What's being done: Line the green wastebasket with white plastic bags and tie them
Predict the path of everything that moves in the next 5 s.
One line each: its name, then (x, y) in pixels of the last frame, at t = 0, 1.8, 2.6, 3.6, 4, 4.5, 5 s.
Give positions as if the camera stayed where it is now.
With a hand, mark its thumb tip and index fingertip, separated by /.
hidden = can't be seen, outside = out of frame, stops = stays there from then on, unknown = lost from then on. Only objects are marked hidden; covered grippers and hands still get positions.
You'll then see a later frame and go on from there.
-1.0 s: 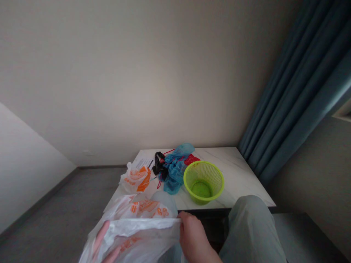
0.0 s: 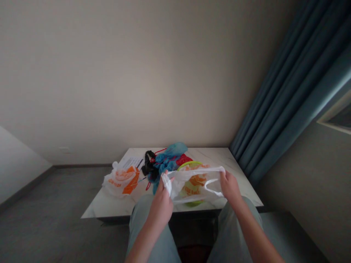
white plastic bag with orange print: (192, 183) hidden (194, 182) (197, 176) stops
green wastebasket: (193, 184) (193, 184) (193, 184) (196, 181) (195, 178) stops
right hand: (221, 169)/(217, 176) (222, 163)/(220, 160) (216, 197)/(216, 195) (209, 200)/(209, 204) (211, 196)/(211, 199) (218, 171)/(215, 176) (213, 172)/(214, 173)

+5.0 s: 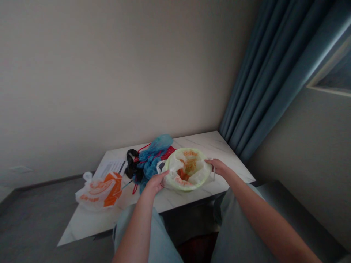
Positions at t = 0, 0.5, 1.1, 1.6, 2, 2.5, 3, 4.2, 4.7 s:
left hand: (170, 171)/(169, 172) (170, 167)/(167, 163) (168, 169)/(169, 174) (172, 179)/(168, 178) (170, 175)/(165, 182) (166, 174)/(164, 176) (173, 177)/(168, 182) (171, 161)/(170, 164) (179, 158)/(178, 158)
right hand: (203, 161)/(205, 162) (210, 164)/(209, 163) (215, 155)/(214, 165) (205, 163)/(204, 162) (205, 162)/(204, 168) (204, 165)/(207, 167) (210, 158)/(210, 160) (212, 164)/(210, 164) (207, 173)/(212, 177)

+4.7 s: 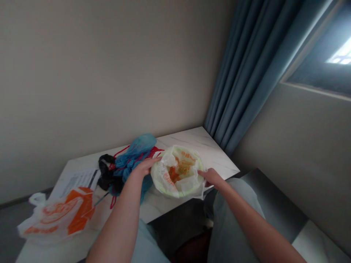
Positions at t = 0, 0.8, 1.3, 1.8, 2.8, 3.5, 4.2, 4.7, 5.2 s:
white plastic bag with orange print: (178, 172) (177, 168) (179, 169) (173, 173) (173, 171) (175, 166) (179, 179) (180, 183) (181, 183)
left hand: (165, 159)/(164, 159) (160, 159)/(160, 160) (153, 160)/(155, 163) (157, 165)/(157, 165) (139, 161)/(140, 161) (130, 155)/(133, 153) (175, 165)/(176, 161) (177, 167)/(177, 163) (177, 167)/(176, 168)
right hand: (196, 172)/(202, 176) (195, 165)/(193, 168) (204, 156)/(206, 159) (192, 168)/(191, 164) (200, 164)/(205, 168) (213, 152)/(215, 148) (185, 159)/(182, 163) (177, 166)/(174, 170) (178, 160)/(177, 167)

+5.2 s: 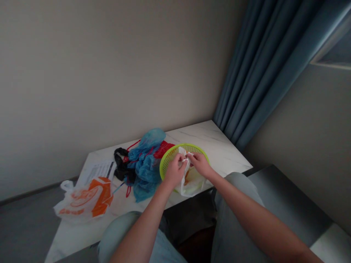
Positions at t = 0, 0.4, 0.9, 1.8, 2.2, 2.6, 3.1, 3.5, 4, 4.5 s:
white plastic bag with orange print: (191, 178) (186, 176) (185, 170) (182, 165) (186, 165) (189, 172) stops
left hand: (187, 161)/(185, 162) (184, 160)/(185, 157) (183, 158)/(184, 159) (165, 152)/(159, 151) (171, 150)/(165, 147) (194, 167)/(191, 157) (191, 161)/(190, 158) (192, 161)/(191, 157) (190, 160)/(187, 155) (189, 160)/(185, 151)
right hand: (187, 155)/(187, 161) (187, 162)/(188, 160) (190, 161)/(184, 161) (201, 160)/(201, 164) (204, 157)/(205, 158) (193, 163)/(192, 163) (190, 164)/(192, 167) (192, 163)/(195, 165) (191, 161)/(193, 163) (194, 162)/(192, 160)

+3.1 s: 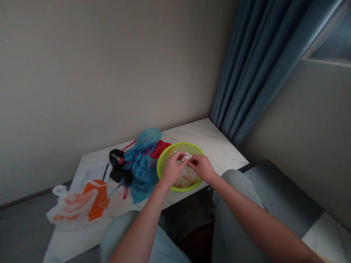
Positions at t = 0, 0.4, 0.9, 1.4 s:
left hand: (188, 160)/(187, 157) (189, 160)/(187, 156) (187, 159)/(184, 154) (185, 159)/(182, 150)

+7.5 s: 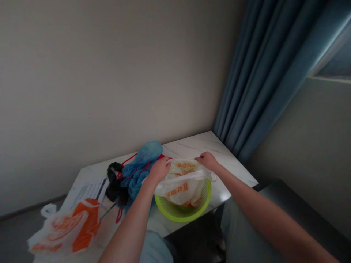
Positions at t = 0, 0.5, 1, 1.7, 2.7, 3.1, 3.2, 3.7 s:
right hand: (195, 158)/(199, 163) (203, 174)/(204, 173) (203, 160)/(201, 160) (206, 181)/(199, 170) (212, 201)/(215, 202) (207, 211)/(204, 211) (206, 210)/(203, 211) (201, 203)/(193, 198)

